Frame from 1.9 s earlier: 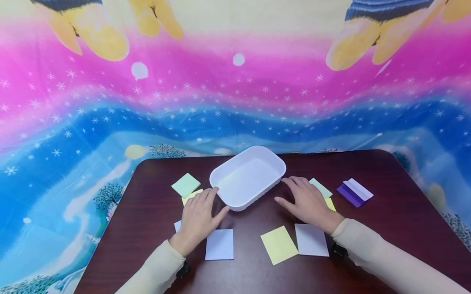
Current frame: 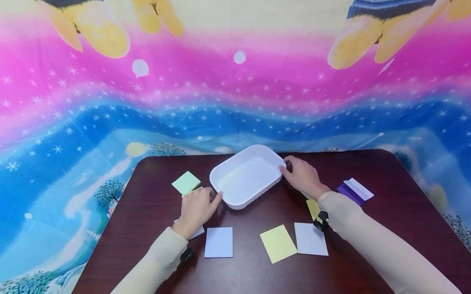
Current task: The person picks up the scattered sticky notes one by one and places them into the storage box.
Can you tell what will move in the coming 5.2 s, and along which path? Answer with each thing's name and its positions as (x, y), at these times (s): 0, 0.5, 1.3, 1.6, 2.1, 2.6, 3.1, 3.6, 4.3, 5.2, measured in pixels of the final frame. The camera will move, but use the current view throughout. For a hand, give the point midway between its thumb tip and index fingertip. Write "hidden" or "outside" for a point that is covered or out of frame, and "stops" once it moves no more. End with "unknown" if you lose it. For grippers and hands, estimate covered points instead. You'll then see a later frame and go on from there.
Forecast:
left hand: (218, 198) (219, 197) (219, 193) (219, 191) (217, 189) (216, 188) (215, 186) (215, 184) stops
right hand: (285, 164) (284, 162) (288, 166) (290, 169) (291, 172) (293, 176) (294, 181) (295, 185) (295, 190) (295, 189)

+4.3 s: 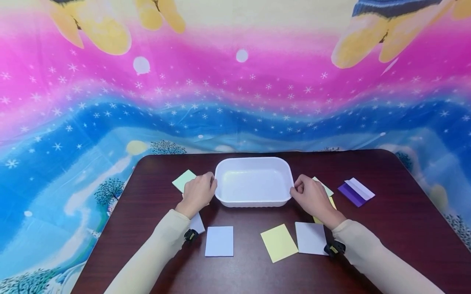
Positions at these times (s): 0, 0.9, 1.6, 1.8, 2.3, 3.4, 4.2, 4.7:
left hand: (217, 181) (218, 181) (218, 181) (219, 183) (221, 185) (230, 198) (237, 206) (241, 212)
right hand: (297, 190) (296, 189) (296, 187) (296, 188) (293, 193) (285, 206) (282, 214) (283, 218)

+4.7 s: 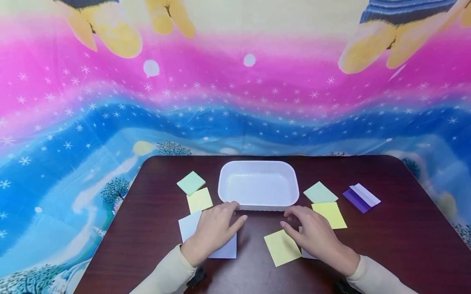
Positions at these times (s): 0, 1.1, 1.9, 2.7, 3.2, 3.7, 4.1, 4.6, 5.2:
left hand: (245, 214) (252, 222) (256, 225) (265, 228) (269, 228) (271, 226) (276, 225) (281, 226) (282, 227)
right hand: (287, 222) (294, 226) (298, 224) (312, 218) (320, 213) (333, 204) (342, 199) (354, 190) (363, 187)

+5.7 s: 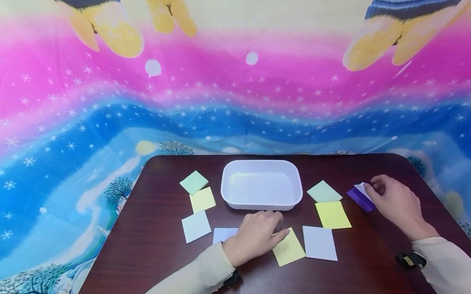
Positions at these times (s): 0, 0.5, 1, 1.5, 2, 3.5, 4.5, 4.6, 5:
purple sticky note pad: (365, 197) (365, 197) (365, 197) (365, 197) (365, 196) (360, 191) (358, 190) stops
right hand: (372, 185) (373, 188) (371, 192) (371, 194) (372, 199) (365, 189) (367, 183) stops

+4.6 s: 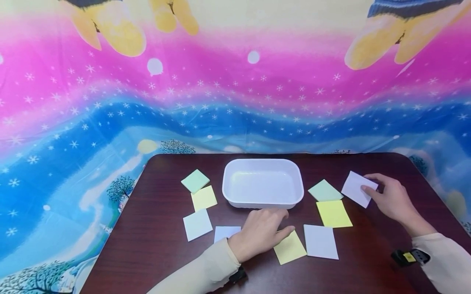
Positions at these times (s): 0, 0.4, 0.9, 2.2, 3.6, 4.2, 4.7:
purple sticky note pad: (360, 189) (358, 189) (355, 190) (343, 194) (326, 203) (321, 204) (313, 203)
left hand: (292, 225) (294, 222) (296, 219) (291, 215) (278, 214) (274, 214) (270, 212)
right hand: (368, 182) (367, 182) (363, 184) (350, 187) (332, 198) (327, 199) (318, 198)

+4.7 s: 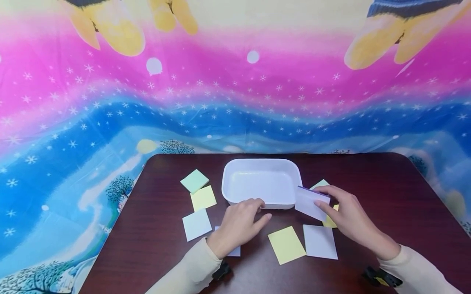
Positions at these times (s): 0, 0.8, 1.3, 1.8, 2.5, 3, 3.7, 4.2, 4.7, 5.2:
purple sticky note pad: (313, 203) (301, 198) (299, 192) (292, 187) (281, 186) (276, 188) (272, 191) stops
left hand: (269, 212) (262, 213) (262, 213) (261, 211) (261, 205) (258, 202) (257, 195) stops
right hand: (318, 198) (307, 193) (304, 186) (297, 182) (285, 180) (279, 184) (275, 186) stops

